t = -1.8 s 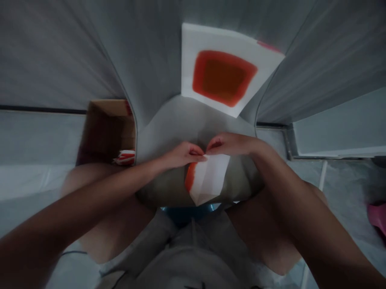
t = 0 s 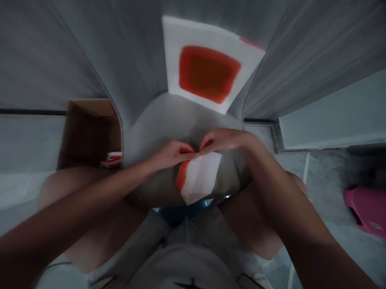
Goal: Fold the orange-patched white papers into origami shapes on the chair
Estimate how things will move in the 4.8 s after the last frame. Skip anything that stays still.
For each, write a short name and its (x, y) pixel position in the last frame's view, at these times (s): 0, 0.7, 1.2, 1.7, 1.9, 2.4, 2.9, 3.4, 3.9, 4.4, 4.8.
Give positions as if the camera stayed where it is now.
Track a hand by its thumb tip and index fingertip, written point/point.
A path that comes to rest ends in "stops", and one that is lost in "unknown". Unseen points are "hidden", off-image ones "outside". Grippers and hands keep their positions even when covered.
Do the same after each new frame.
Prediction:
left hand: (200, 156)/(196, 159) (197, 156)/(192, 163) (196, 157)/(192, 162) (194, 160)/(193, 165) (195, 157)/(193, 163) (197, 155)/(193, 160) (190, 156)/(187, 160) (185, 162)/(183, 163) (194, 159)/(185, 165) stops

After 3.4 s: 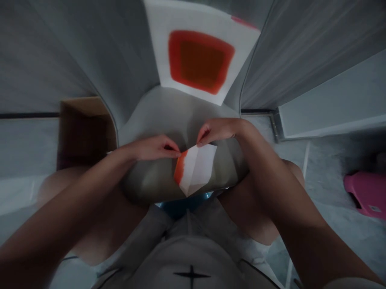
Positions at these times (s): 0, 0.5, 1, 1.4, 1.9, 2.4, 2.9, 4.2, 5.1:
folded white paper with orange patch: (195, 169) (192, 172) (195, 169) (194, 170) (191, 173) (190, 139) (184, 141) (181, 152) (188, 151)
left hand: (181, 157)/(180, 158) (190, 154)/(182, 160) (188, 155)/(184, 158) (189, 155)/(185, 161) (190, 154)/(179, 162) (180, 127)/(177, 138) (179, 119)/(179, 124) (183, 122)/(184, 121) (185, 126)/(183, 133)
right hand: (198, 149)/(200, 149) (194, 153)/(195, 153) (193, 155)/(194, 154) (191, 153)/(194, 153) (191, 154)/(191, 156) (197, 119)/(194, 117) (190, 130)/(183, 126) (184, 129)/(185, 130) (185, 127)/(191, 133)

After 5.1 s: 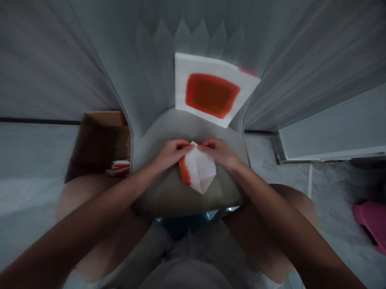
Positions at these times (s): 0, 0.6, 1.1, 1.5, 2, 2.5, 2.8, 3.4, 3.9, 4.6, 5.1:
folded white paper with orange patch: (198, 168) (197, 165) (191, 164) (195, 162) (194, 170) (192, 169) (193, 166) (192, 165) (192, 163) (190, 156) (181, 167)
left hand: (197, 145)/(194, 150) (196, 141)/(195, 149) (193, 140)/(191, 147) (195, 141)/(195, 146) (199, 149)/(197, 155) (193, 148)/(190, 155) (192, 147)/(188, 155) (188, 145)/(182, 155) (188, 144)/(181, 154) (186, 140)/(181, 150) (164, 160)/(168, 164)
right hand: (197, 146)/(201, 151) (199, 146)/(203, 152) (197, 147)/(199, 152) (198, 140)/(197, 143) (194, 143)/(195, 146) (192, 141)/(193, 145) (193, 139)/(195, 145) (194, 143)/(195, 151) (198, 148)/(200, 156) (199, 148)/(199, 155) (210, 151)/(208, 152)

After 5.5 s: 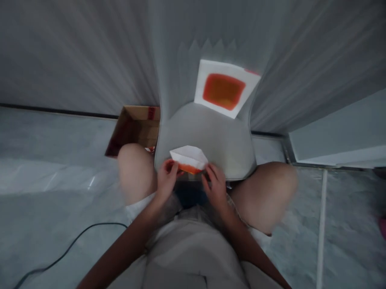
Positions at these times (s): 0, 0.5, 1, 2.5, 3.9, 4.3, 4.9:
left hand: (179, 160)/(175, 160) (197, 186)/(201, 174) (195, 190)/(200, 173) (187, 176)/(201, 168) (190, 177)/(202, 169) (169, 166)/(174, 158) (174, 169)/(177, 158)
right hand: (205, 175)/(205, 165) (202, 176)/(202, 164) (205, 178)/(205, 165) (199, 184)/(197, 173) (202, 166)/(199, 156) (199, 168)/(198, 157) (200, 171)/(198, 162)

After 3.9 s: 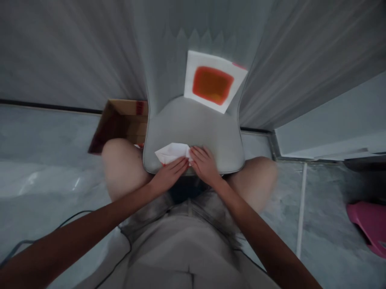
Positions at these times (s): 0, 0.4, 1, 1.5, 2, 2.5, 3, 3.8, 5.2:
folded white paper with orange patch: (176, 154) (175, 157) (177, 158) (182, 165) (184, 147) (188, 142) (188, 137) (189, 143) (191, 142)
left hand: (179, 172)/(191, 164) (157, 162)/(162, 153) (162, 165)/(166, 154) (165, 175)/(170, 165) (163, 150)/(171, 146) (174, 146)/(177, 144) (174, 138)/(178, 136) (176, 149)/(180, 148) (187, 150)/(188, 141)
right hand: (191, 161)/(188, 151) (189, 164)/(187, 152) (190, 167)/(187, 157) (196, 176)/(192, 166) (202, 153)/(196, 149) (204, 149)/(200, 146) (202, 138)/(200, 137) (203, 152)/(198, 149) (197, 151)/(200, 139)

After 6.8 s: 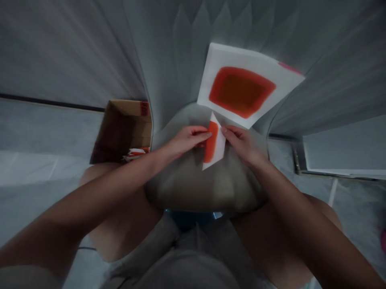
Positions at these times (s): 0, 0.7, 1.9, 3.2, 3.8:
folded white paper with orange patch: (214, 142) (210, 148) (208, 148) (212, 153) (212, 149)
left hand: (216, 133)/(215, 135) (212, 126)/(213, 128) (211, 128)/(211, 130) (211, 130)/(212, 134) (213, 132)/(212, 137)
right hand: (220, 128)/(215, 129) (214, 138)/(211, 139) (213, 136)/(210, 140) (214, 133)/(214, 141) (214, 131)/(214, 139)

